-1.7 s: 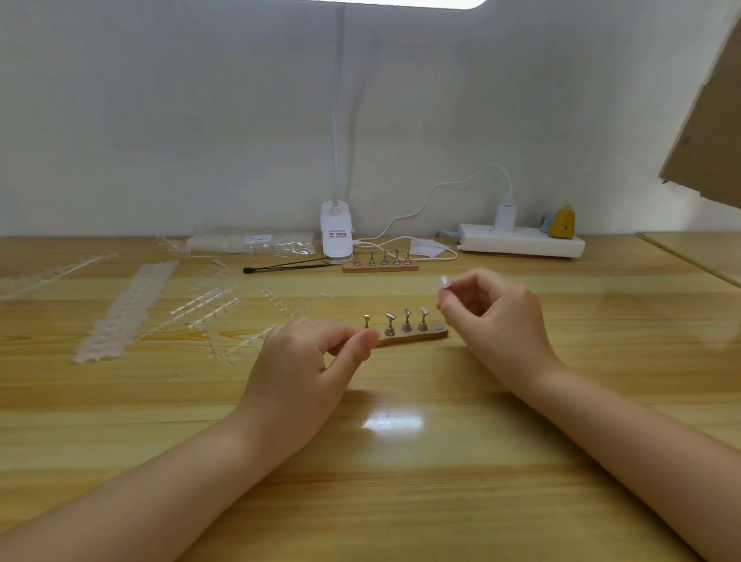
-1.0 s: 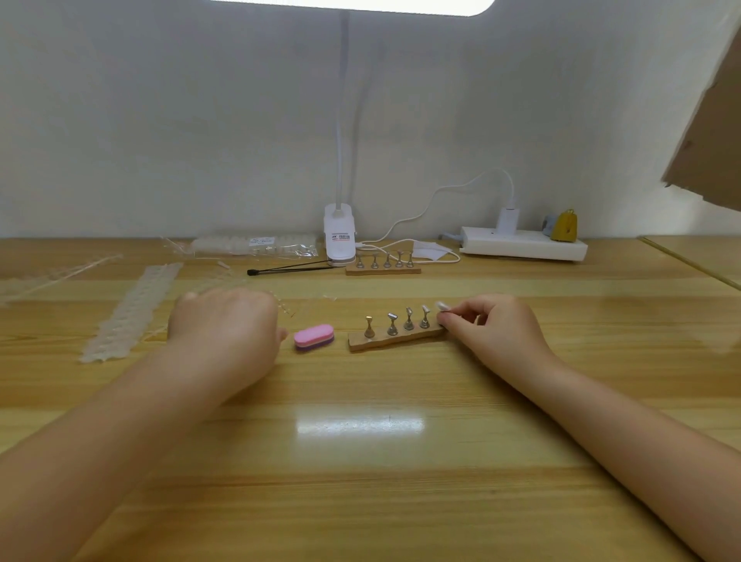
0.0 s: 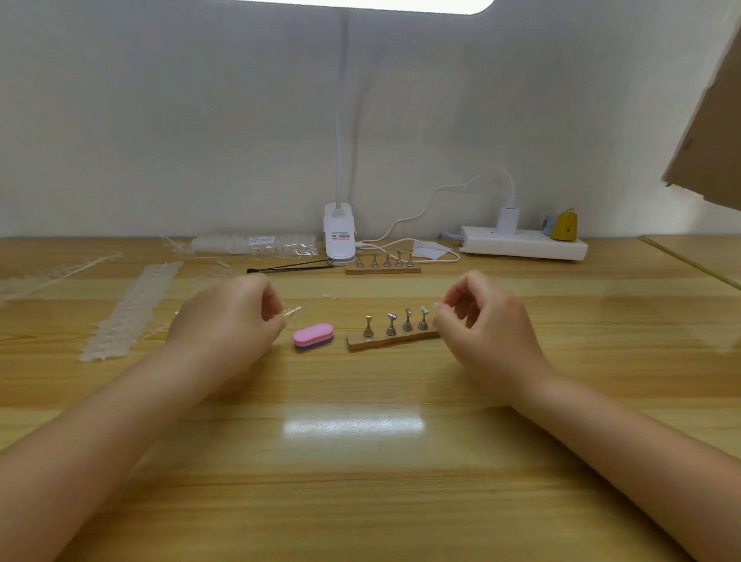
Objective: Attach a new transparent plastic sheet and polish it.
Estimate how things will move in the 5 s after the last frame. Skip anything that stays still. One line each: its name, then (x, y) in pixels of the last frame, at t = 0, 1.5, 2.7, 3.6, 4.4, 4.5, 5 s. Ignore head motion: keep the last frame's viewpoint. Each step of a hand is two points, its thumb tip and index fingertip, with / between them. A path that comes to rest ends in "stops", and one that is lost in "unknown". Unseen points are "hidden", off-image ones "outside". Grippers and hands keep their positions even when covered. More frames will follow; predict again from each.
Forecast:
pink and purple nail buffer block: (313, 337) (321, 334) (406, 344) (398, 313) (376, 302) (417, 335) (395, 315)
transparent plastic nail tip: (291, 312) (384, 325) hidden (413, 322) (407, 324) hidden hidden
left hand: (285, 312)/(275, 311) (332, 321)/(325, 314) (381, 345)/(410, 336) (413, 311)/(398, 303) (357, 314)/(386, 307) (391, 324)/(415, 330) (372, 312)/(407, 308)
right hand: (434, 306)/(442, 308) (387, 335)/(388, 337) (382, 332)/(376, 343) (405, 301)/(401, 321) (401, 310)/(411, 328) stops

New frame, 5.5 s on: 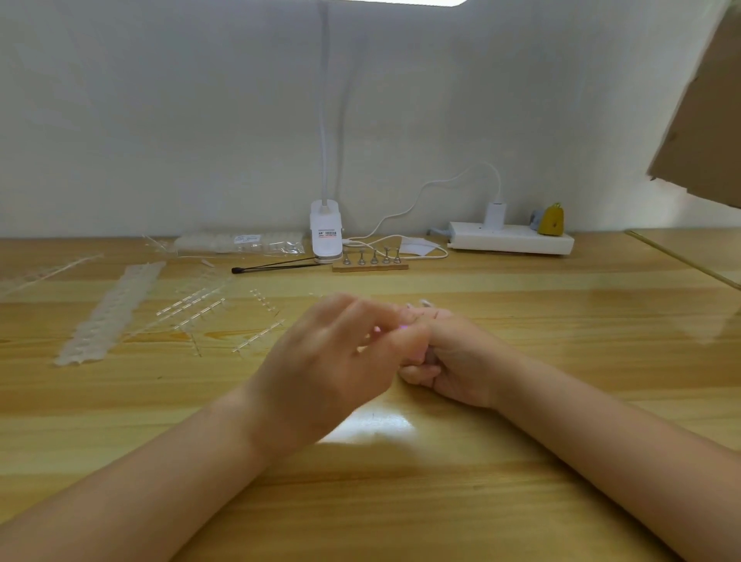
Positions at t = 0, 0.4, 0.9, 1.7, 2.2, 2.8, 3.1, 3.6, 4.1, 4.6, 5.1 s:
pink and purple nail buffer block: (408, 343) (409, 341) (409, 337) (410, 331) (370, 304) (374, 309) (389, 320) (372, 306) (374, 355) stops
transparent plastic nail tip: hidden hidden (392, 324) (394, 322) (395, 321) (395, 321) (394, 320) (393, 319) (391, 326) (382, 332) (339, 318)
left hand: (384, 327)/(418, 316) (384, 330)/(416, 332) (348, 309)/(374, 293) (393, 332)/(410, 315) (363, 309)/(373, 290) (359, 318)/(374, 298) (378, 330)/(393, 304) (355, 320)/(367, 301) (393, 335)/(393, 314) (393, 347)/(386, 329) (350, 318)/(333, 305)
right hand: (380, 319)/(385, 332) (375, 328)/(386, 337) (388, 311)/(396, 331) (386, 319)/(387, 329) (391, 308)/(396, 327) (391, 311)/(397, 326) (387, 310)/(394, 327) (393, 302)/(401, 324) (393, 308)/(394, 329) (386, 294)/(390, 334) (411, 310)/(420, 326)

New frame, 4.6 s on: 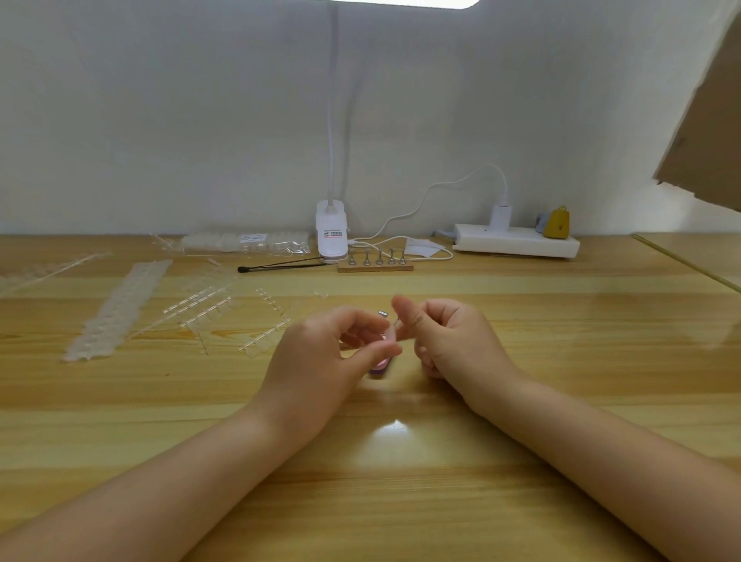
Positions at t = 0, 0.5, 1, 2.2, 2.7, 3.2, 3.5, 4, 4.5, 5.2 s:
metal nail tip holder peg: hidden (415, 316) (419, 316) (387, 324) (392, 319) (420, 314) stops
transparent plastic nail tip: (389, 333) (345, 318) (358, 322) (384, 319) (389, 312) (420, 307) stops
transparent plastic nail tip: hidden hidden hidden hidden hidden hidden hidden hidden (297, 332) (367, 327)
left hand: (399, 348)/(393, 330) (356, 318)/(339, 305) (367, 325)/(354, 314) (396, 330)/(384, 315) (406, 330)/(384, 296) (378, 324)/(374, 307) (327, 310)/(313, 294) (304, 318)/(289, 314) (285, 317)/(276, 333) (368, 296)/(368, 291)
right hand: (393, 295)/(397, 335) (417, 311)/(425, 327) (411, 307)/(415, 315) (390, 331)/(380, 324) (393, 325)/(390, 325) (417, 310)/(417, 322) (411, 316)/(420, 320) (412, 322)/(427, 339) (406, 328)/(421, 347) (373, 328)/(369, 333)

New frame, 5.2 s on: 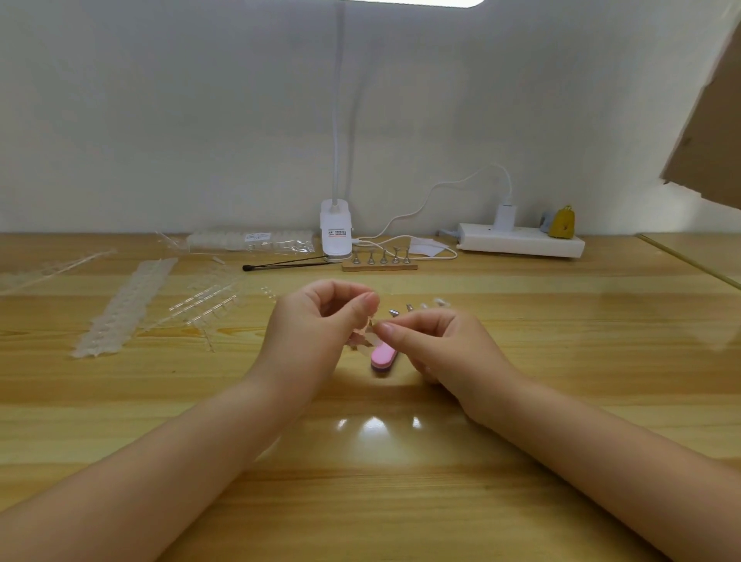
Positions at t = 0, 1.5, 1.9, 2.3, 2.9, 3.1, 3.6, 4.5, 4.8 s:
pink and purple nail buffer block: (384, 355) (381, 352) (390, 316) (413, 340) (426, 330) (382, 310) (416, 329) (430, 334) (428, 336)
transparent plastic nail tip: (372, 326) (406, 322) (415, 320) (412, 320) (407, 320) (406, 320) hidden hidden hidden
left hand: (373, 295)/(373, 289) (396, 345)/(383, 347) (392, 319)/(389, 290) (387, 327)/(411, 320) (397, 327)/(421, 308) (379, 316)/(388, 291) (396, 325)/(412, 305) (406, 327)/(427, 310) (400, 328)/(422, 313)
right hand: (378, 326)/(374, 331) (401, 308)/(403, 318) (412, 301)/(414, 319) (394, 318)/(398, 329) (396, 319)/(401, 325) (407, 308)/(413, 325) (402, 309)/(408, 324) (394, 323)/(404, 329) (397, 330)/(403, 333)

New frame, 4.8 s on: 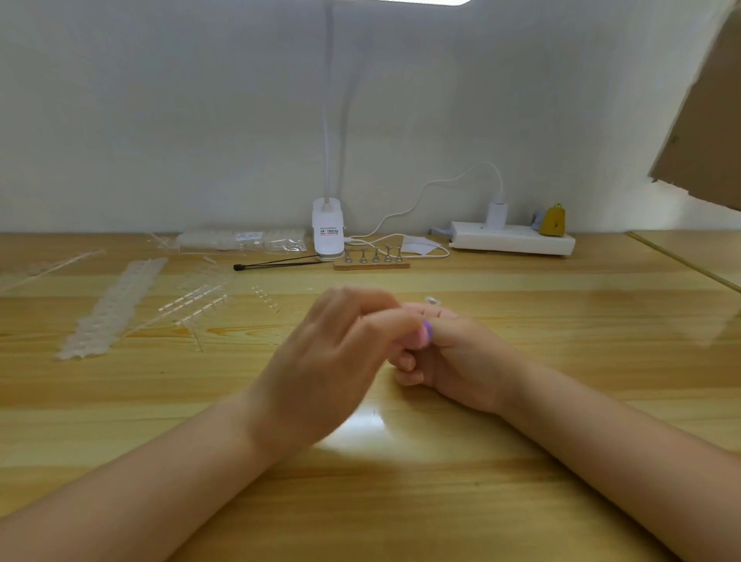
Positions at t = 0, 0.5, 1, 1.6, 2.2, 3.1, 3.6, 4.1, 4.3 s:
pink and purple nail buffer block: (417, 334) (384, 312) (422, 341) (396, 312) (389, 312) (379, 312) (427, 350) (374, 304) (411, 329)
left hand: (390, 327)/(411, 311) (359, 316)/(384, 296) (386, 328)/(418, 314) (365, 308)/(393, 301) (357, 307)/(385, 297) (354, 312)/(380, 295) (400, 340)/(428, 335) (343, 305)/(376, 287) (376, 326)/(412, 318)
right hand: (387, 328)/(393, 331) (388, 320)/(400, 330) (390, 329)/(386, 333) (386, 304)/(384, 318) (385, 309)/(392, 328) (389, 308)/(397, 327) (386, 311)/(389, 333) (394, 308)/(398, 327) (384, 320)/(383, 329)

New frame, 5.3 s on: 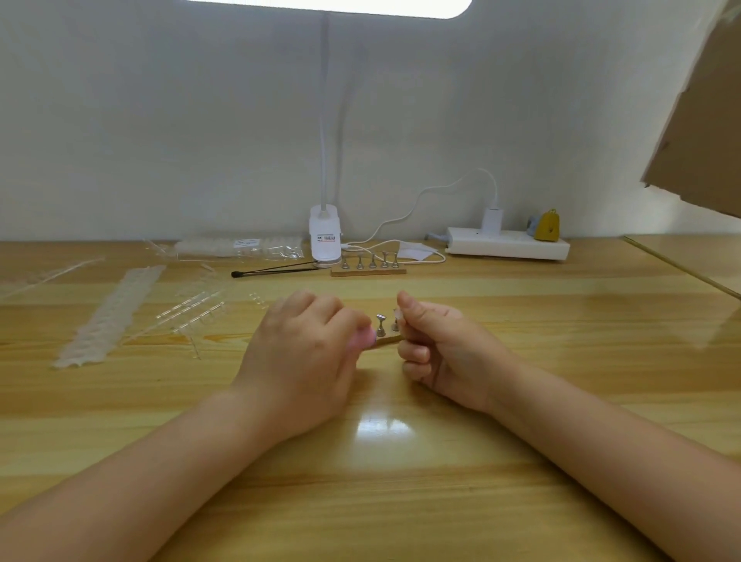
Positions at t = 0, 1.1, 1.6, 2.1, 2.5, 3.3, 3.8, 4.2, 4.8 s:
pink and purple nail buffer block: (361, 338) (365, 357) stops
metal nail tip holder peg: (396, 321) (396, 321) (399, 318) (403, 317) (385, 322) (378, 328) (388, 320) (403, 320) (403, 321)
transparent plastic nail tip: (398, 315) (345, 322) (348, 322) (353, 326) (365, 318) (374, 323) (387, 311) (402, 313) (402, 315)
left hand: (361, 336)/(359, 329) (349, 323)/(341, 309) (350, 322)/(346, 309) (357, 326)/(353, 311) (375, 327)/(364, 314) (381, 332)/(370, 318) (380, 327)/(366, 288) (354, 321)/(348, 290) (306, 320)/(276, 329)
right hand: (395, 296)/(400, 322) (398, 319)/(400, 326) (391, 312)/(399, 324) (401, 312)/(403, 318) (384, 326)/(378, 320) (378, 333)/(372, 330) (383, 323)/(382, 321) (398, 317)/(397, 325) (401, 328)/(407, 341)

